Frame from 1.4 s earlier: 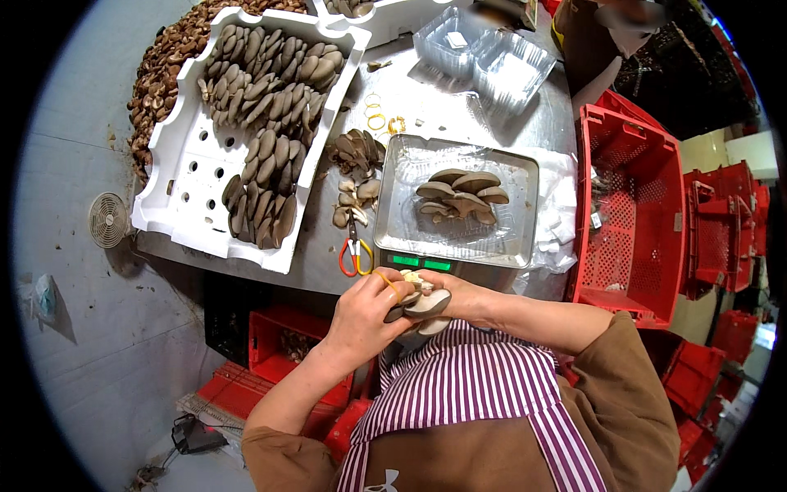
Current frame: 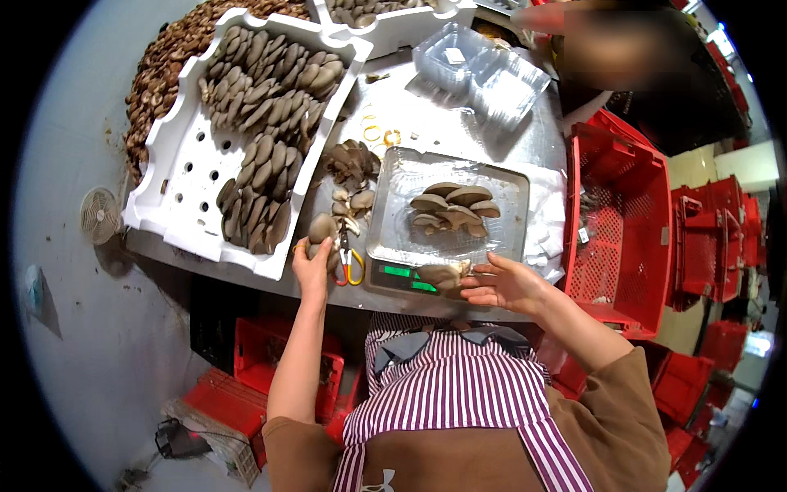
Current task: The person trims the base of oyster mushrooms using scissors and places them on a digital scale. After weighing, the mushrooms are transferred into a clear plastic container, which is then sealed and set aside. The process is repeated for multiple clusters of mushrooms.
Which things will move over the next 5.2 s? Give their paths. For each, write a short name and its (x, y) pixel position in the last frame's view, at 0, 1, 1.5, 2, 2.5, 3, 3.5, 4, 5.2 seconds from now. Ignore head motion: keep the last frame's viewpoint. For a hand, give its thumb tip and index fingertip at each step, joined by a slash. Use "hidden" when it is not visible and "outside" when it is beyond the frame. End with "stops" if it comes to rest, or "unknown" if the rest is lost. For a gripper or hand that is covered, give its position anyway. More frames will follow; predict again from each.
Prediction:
small oyster mushroom cluster: (444, 277) (361, 296) (359, 301) (393, 291) (433, 279) (434, 305) (434, 289) (334, 312) (275, 245)
broken-off oyster mushroom piece: (322, 231) (315, 253) stops
left hand: (326, 239)/(312, 234) (362, 306)/(336, 284) (366, 315)/(347, 295) (389, 308)/(377, 270) (424, 291)/(416, 263) (419, 274)/(461, 298) (385, 281)/(416, 280) (333, 326)/(329, 301) (262, 242)/(270, 227)
right hand: (491, 251)/(472, 269) (486, 278)/(467, 280) (471, 285)/(455, 290) (422, 311)/(416, 277) (455, 299)/(452, 259) (465, 313)/(436, 272) (450, 274)/(442, 261) (335, 283)/(336, 264) (333, 270)/(353, 250)

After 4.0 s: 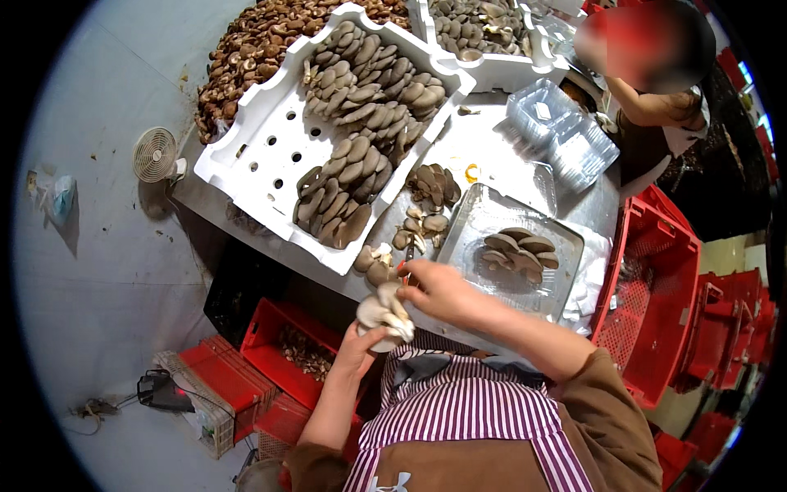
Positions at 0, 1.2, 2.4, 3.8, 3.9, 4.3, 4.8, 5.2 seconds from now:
small oyster mushroom cluster: (386, 317) (348, 242) (363, 247) (515, 276) (517, 277) (496, 272) stops
red and yellow scissors: (407, 264) (408, 269) (392, 279) (408, 269) stops
yellow rubber band: hidden hidden hidden (513, 263) (515, 263) (479, 254) (396, 281) (458, 323)
left hand: (386, 330)/(385, 307) (339, 235)/(347, 222) (359, 230)/(360, 225) (505, 292)/(523, 273) (509, 290)/(525, 272) (497, 287)/(504, 260) (434, 293)/(426, 274) (479, 327)/(479, 319)
right hand: (402, 291)/(406, 274) (393, 279)/(414, 265) (382, 284)/(399, 267) (418, 330)/(426, 306) (427, 334)/(434, 314) (458, 359)/(461, 341) (499, 360)/(498, 346) (577, 261)/(570, 256)

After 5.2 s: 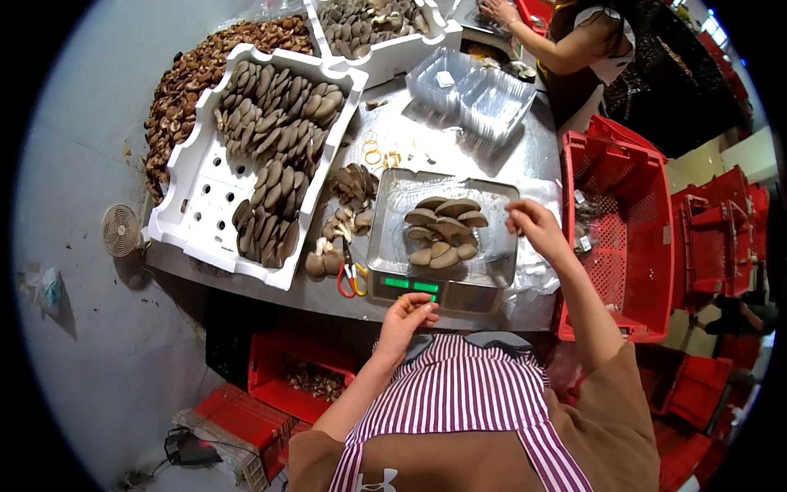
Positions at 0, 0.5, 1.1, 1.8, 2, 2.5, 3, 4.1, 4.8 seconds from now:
clear plastic clamshell container: (444, 229) (440, 226) (437, 219) (438, 225) (437, 226) (435, 226) (436, 234) (431, 222) (459, 254)
yellow rubber band: (407, 307) (414, 278) (407, 279) (399, 280) (388, 271) (386, 268) (437, 273) (408, 237) hidden
left hand: (428, 306)/(429, 298) (430, 275)/(427, 267) (434, 261)/(432, 247) (404, 273)/(410, 273) (396, 266)/(398, 264) (395, 260)/(398, 262) (391, 261)/(392, 263) (355, 245)/(352, 266) (407, 253)/(419, 270)
right hand: (514, 212)/(506, 209) (479, 124)/(454, 145) (440, 166)/(434, 183) (440, 235)/(428, 197) (440, 237)/(429, 200) (436, 232)/(427, 198) (479, 263)/(480, 259) (466, 214)/(476, 217) (465, 220)/(466, 228)

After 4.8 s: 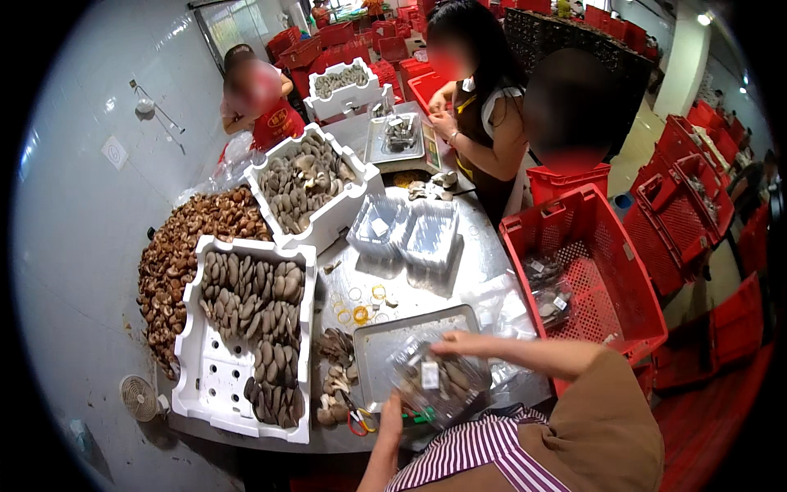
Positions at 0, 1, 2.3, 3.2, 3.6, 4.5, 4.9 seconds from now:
clear plastic clamshell container: (439, 375) (490, 223) (479, 220) stops
clear plastic clamshell container: hidden hidden (401, 230) (412, 197) (408, 243) (407, 348) (416, 354)
left hand: (395, 391)/(412, 398) (404, 392)/(400, 382) (347, 441)/(342, 434) (361, 428)/(362, 422) (375, 418)/(375, 410) (283, 434)/(282, 426) (239, 373)/(246, 377)
right hand: (430, 351)/(438, 352) (500, 190)/(501, 196) (375, 250)/(378, 248) (404, 193)/(402, 195) (413, 218)/(416, 219) (369, 339)/(372, 340) (291, 394)/(292, 391)

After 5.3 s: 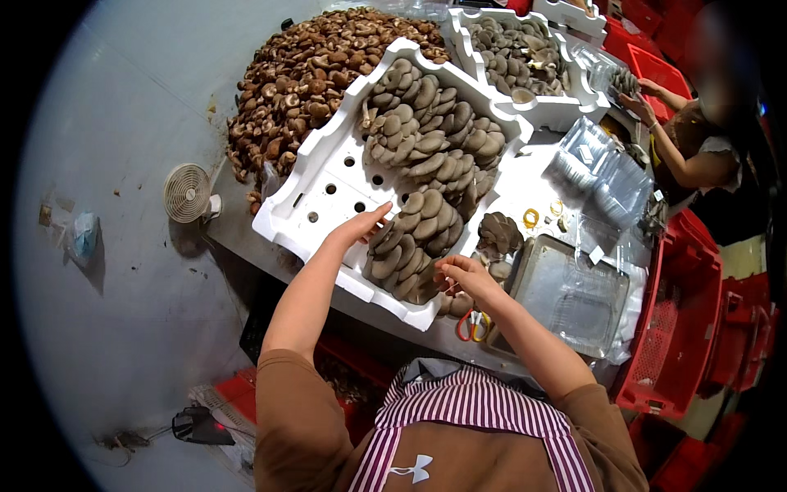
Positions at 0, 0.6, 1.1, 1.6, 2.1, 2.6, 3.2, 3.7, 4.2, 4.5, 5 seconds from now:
large oyster mushroom cluster: (396, 258) (391, 266) (388, 270) (391, 264) (437, 261) (432, 291) (413, 298) (421, 286) (431, 280) (430, 279) (424, 292)
left hand: (391, 204)/(386, 227) (395, 204)/(390, 228) (386, 216)/(389, 227) (374, 201)/(380, 206) (395, 262)/(407, 246) (424, 304)/(413, 268) (405, 305)/(394, 281) (420, 308)/(399, 276) (428, 300)/(406, 268) (432, 294)/(409, 265) (408, 293)/(404, 271)
right hand: (442, 266)/(436, 266) (439, 263)/(433, 264) (392, 246)/(402, 240) (396, 252)/(399, 238) (467, 255)/(460, 241) (464, 291)/(457, 271) (450, 304)/(447, 281) (431, 314)/(445, 277) (451, 295)/(453, 271) (457, 291)/(459, 268) (484, 276)/(474, 271)

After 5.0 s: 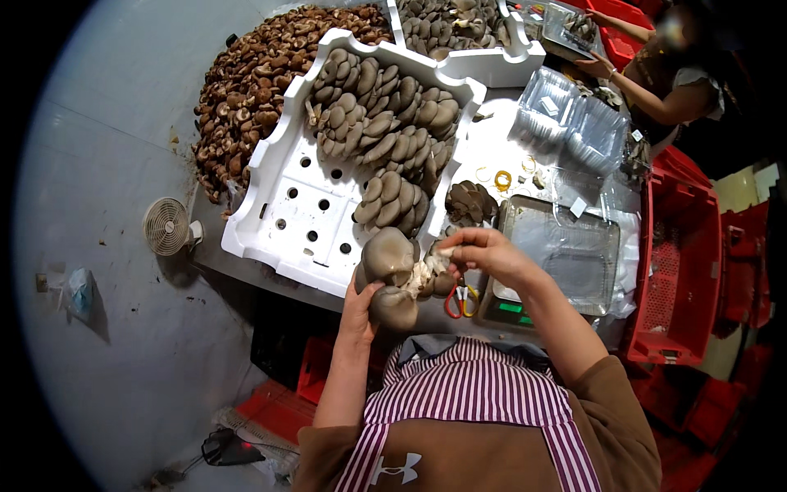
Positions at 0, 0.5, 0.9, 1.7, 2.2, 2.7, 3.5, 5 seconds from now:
red and yellow scissors: (461, 294) (461, 282) (457, 284) (446, 298) (440, 296) (440, 296) (447, 296) (452, 316)
large oyster mushroom cluster: (395, 278) (367, 284) (352, 285) (377, 282) (381, 288) (370, 274) (374, 273) (402, 310)
left hand: (381, 281)/(375, 260) (345, 281)/(372, 267) (335, 284)/(359, 268) (358, 282)/(382, 270) (369, 293)/(393, 283) (361, 280)/(355, 264) (377, 294)/(344, 263) (400, 325)/(389, 294)
right hand: (454, 252)/(444, 248) (459, 306)/(459, 278) (458, 299)/(458, 272) (435, 318)/(446, 279) (435, 307)/(435, 279) (430, 308)/(434, 287) (429, 306)/(440, 297) (434, 329)/(445, 319)

